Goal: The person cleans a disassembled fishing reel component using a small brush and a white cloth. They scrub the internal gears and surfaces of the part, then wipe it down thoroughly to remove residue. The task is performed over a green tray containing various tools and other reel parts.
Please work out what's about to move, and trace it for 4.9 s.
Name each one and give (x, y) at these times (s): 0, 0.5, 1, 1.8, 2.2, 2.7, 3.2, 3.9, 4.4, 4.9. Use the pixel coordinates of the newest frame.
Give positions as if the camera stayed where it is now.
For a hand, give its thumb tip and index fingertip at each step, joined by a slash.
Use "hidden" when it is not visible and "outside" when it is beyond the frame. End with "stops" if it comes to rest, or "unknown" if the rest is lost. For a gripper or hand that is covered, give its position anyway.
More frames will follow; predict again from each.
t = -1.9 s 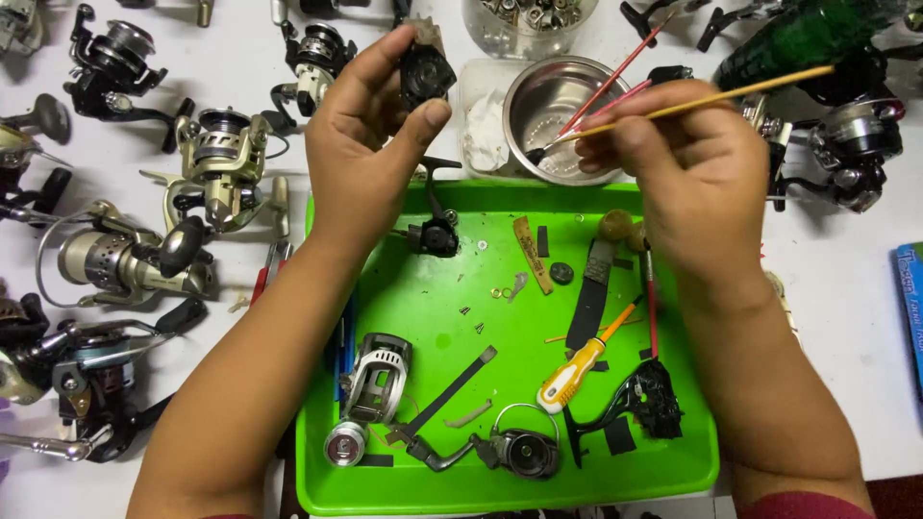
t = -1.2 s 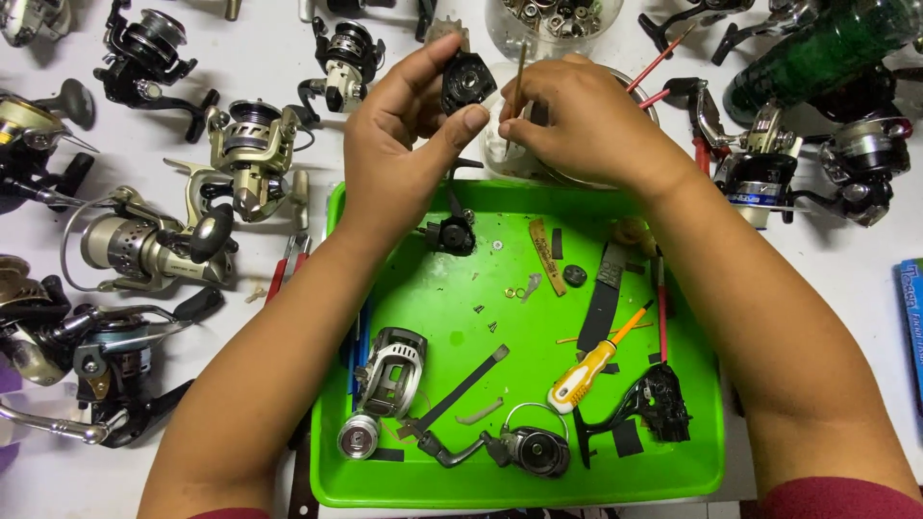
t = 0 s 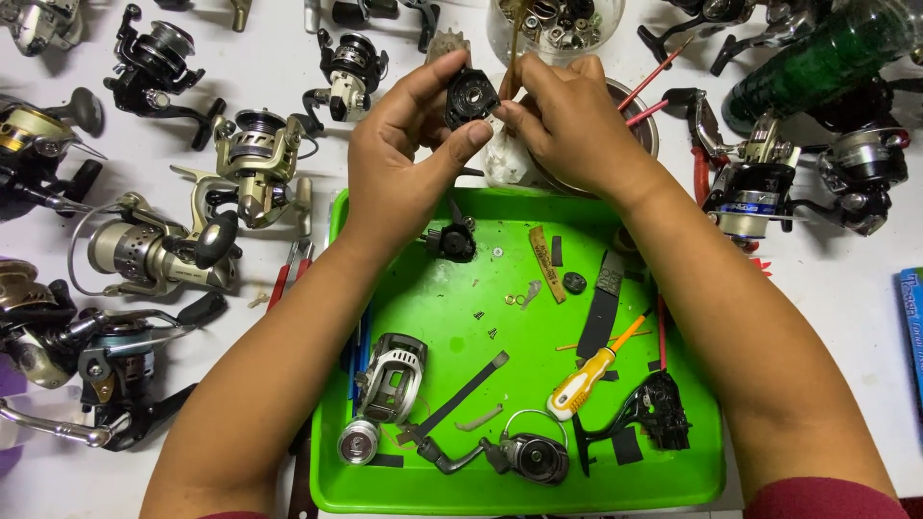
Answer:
black reel side cover: (470, 97) (471, 99) (475, 101) (523, 161) (532, 171) stops
thin yellow-handled brush: (513, 65) (519, 70) (610, 45) (715, 101) (713, 137) (700, 160) (692, 180) (694, 174) (692, 175) (698, 178)
left hand: (487, 129)/(462, 57) (488, 133)/(461, 59) (491, 133)/(464, 60) (534, 202)/(527, 124) (542, 211)/(538, 130) (543, 219)/(539, 133) (541, 214)/(536, 139) (536, 217)/(537, 145) stops
right hand: (500, 109)/(513, 98) (504, 107)/(509, 91) (594, 41)/(604, 45) (657, 123)/(677, 107) (645, 158)/(673, 145) (628, 174)/(660, 166) (620, 187)/(648, 180) stops

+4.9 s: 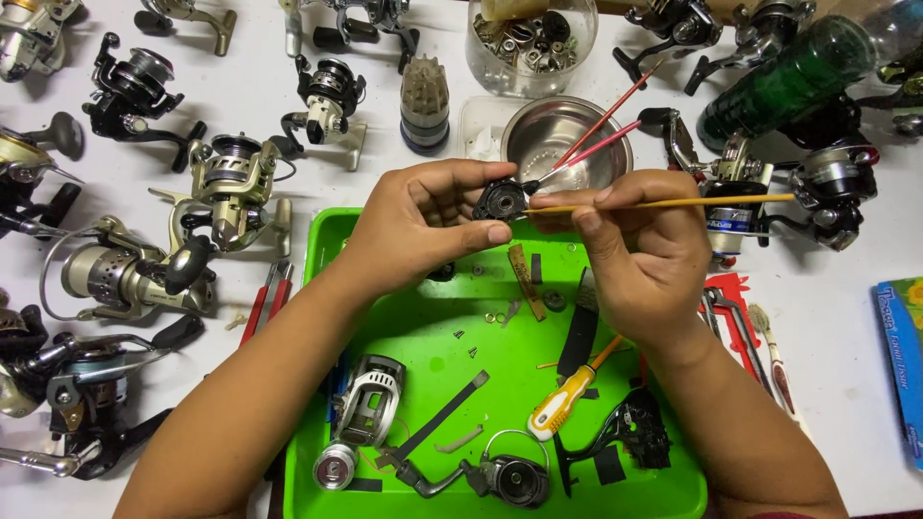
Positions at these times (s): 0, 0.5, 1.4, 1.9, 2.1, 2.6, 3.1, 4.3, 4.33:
black reel side cover: (502, 200) (503, 200) (502, 199) (504, 201) (502, 200) (504, 200) (512, 216) (512, 230) (512, 230)
left hand: (506, 237)/(511, 173) (507, 238)/(513, 169) (509, 240)/(507, 159) (513, 246)/(505, 161) (512, 243)/(504, 161) (511, 243)/(501, 162) (515, 258)/(512, 182) (515, 264)/(523, 197) (516, 264)/(523, 198)
right hand: (587, 213)/(610, 205) (575, 212)/(596, 211) (589, 206)/(612, 201) (586, 214)/(612, 210) (593, 208)/(616, 204) (602, 205)/(631, 202) (586, 211)/(613, 206) (568, 214)/(588, 208) (566, 215)/(586, 209)

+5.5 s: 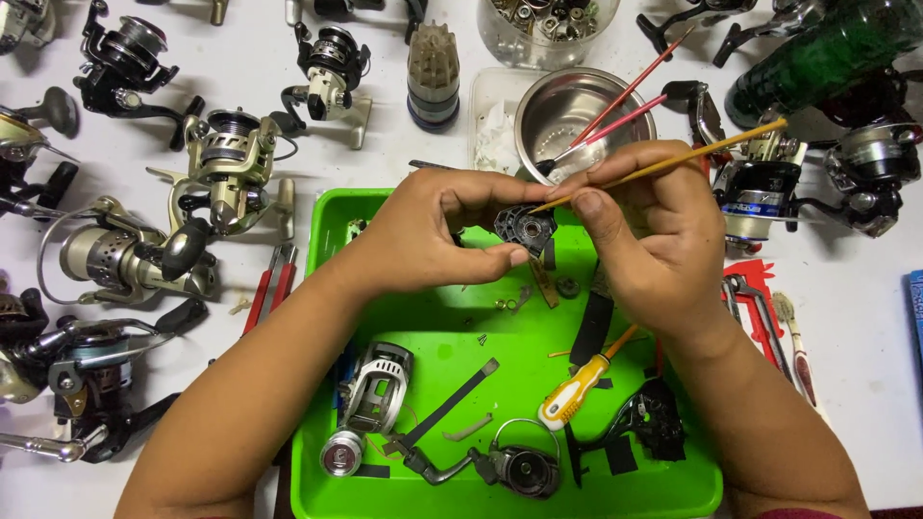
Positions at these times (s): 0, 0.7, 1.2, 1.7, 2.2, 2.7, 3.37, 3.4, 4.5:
thin yellow-handled brush: (656, 167) (655, 178) (651, 182) (649, 182) (649, 185) (653, 179) (662, 184) (662, 184) (654, 178)
right hand: (583, 192)/(595, 180) (576, 198)/(594, 188) (576, 203)/(591, 193) (574, 205)/(584, 192) (570, 206)/(585, 193) (576, 198)/(590, 188) stops

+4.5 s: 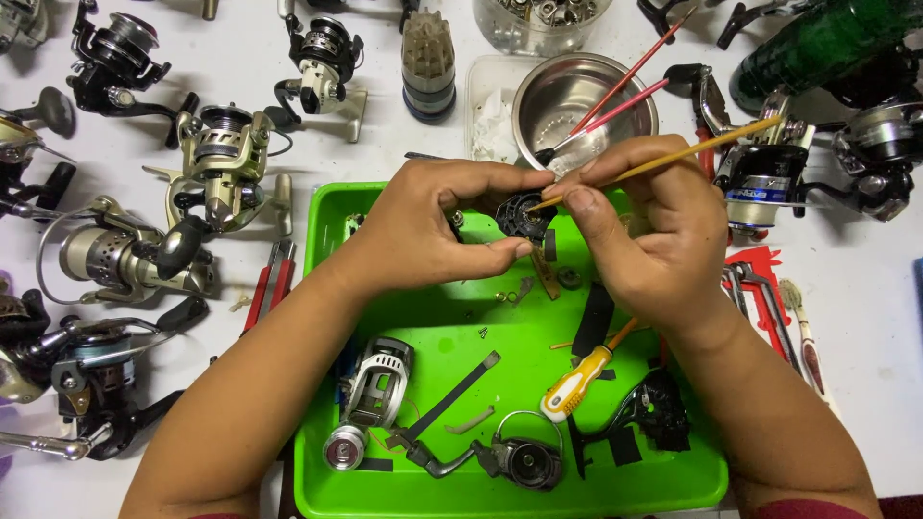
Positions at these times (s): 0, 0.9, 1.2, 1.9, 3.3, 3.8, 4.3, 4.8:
thin yellow-handled brush: (653, 164) (672, 154) (669, 157) (666, 163) (669, 158) (664, 158) (660, 170) (660, 173)
right hand: (577, 186)/(590, 179) (595, 177)/(610, 168) (592, 180)/(607, 171) (588, 188)/(605, 178) (587, 178)/(604, 172) (581, 183)/(602, 176) (577, 192)/(591, 187) (580, 198)/(596, 189)

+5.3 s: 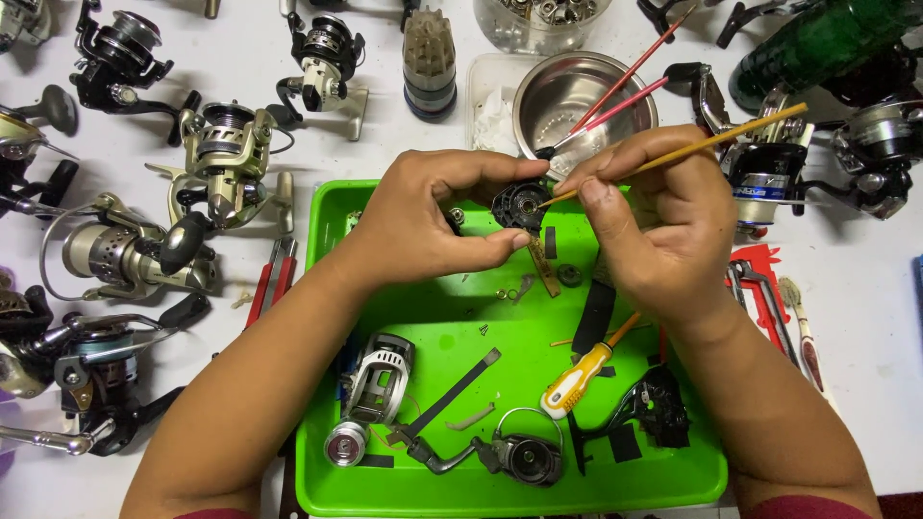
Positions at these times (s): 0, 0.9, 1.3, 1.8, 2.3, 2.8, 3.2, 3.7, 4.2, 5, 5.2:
black reel side cover: (521, 206) (411, 67) (411, 67) (417, 76) (450, 105) (453, 115) (460, 121) (473, 138) (482, 155) (493, 178) (477, 149)
thin yellow-handled brush: (671, 156) (599, 120) (548, 86) (507, 78) (510, 46) (498, 81) (494, 69) (495, 53) (528, 64) (713, 91) (726, 87)
left hand: (524, 242)/(539, 170) (426, 90)/(405, 25) (428, 90)/(406, 24) (433, 97)/(416, 29) (465, 136)/(450, 57) (468, 146)/(453, 69) (475, 154)/(460, 78) (484, 172)/(471, 96) (499, 193)/(476, 115) (508, 217)/(495, 141) (489, 182)/(470, 115)
right hand: (590, 177)/(610, 174) (546, 142)/(540, 135) (509, 116)/(506, 113) (485, 130)/(488, 112) (499, 109)/(504, 103) (497, 132)/(490, 98) (514, 128)/(504, 104) (533, 120)/(506, 97) (493, 96)/(501, 96) (611, 130)/(631, 113) (641, 152)/(647, 129)

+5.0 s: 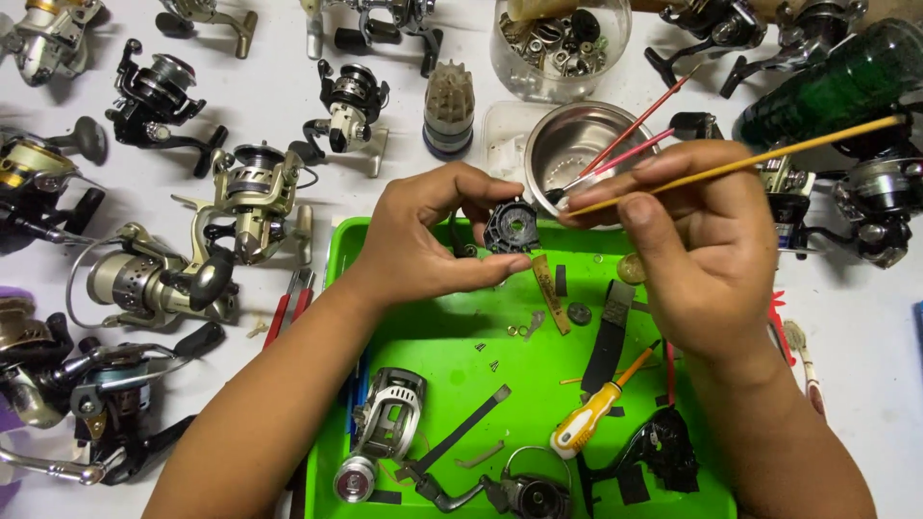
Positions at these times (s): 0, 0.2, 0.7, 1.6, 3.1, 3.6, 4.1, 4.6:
black reel side cover: (512, 228) (497, 200) (467, 156) (458, 146) (515, 243) (503, 251) (504, 251) (513, 262)
thin yellow-handled brush: (728, 167) (740, 161) (529, 381) (570, 143) hidden (582, 212) stops
white cloth: (505, 159) (505, 159) (505, 159) (505, 159) (573, 252) (559, 269) (560, 270) (563, 277)
left hand: (525, 265)/(515, 194) (509, 232)/(492, 169) (488, 182)/(465, 112) (480, 171)/(453, 103) (528, 274)/(539, 209) (510, 288)/(530, 221) (513, 286)/(529, 221) (526, 296)/(541, 234)
right hand: (631, 196)/(649, 180) (658, 215)/(663, 192) (559, 404)/(562, 392) (582, 157)/(566, 120) (568, 180)/(561, 182) (584, 229)/(555, 152) (582, 227)/(556, 152) (571, 228)/(551, 195)

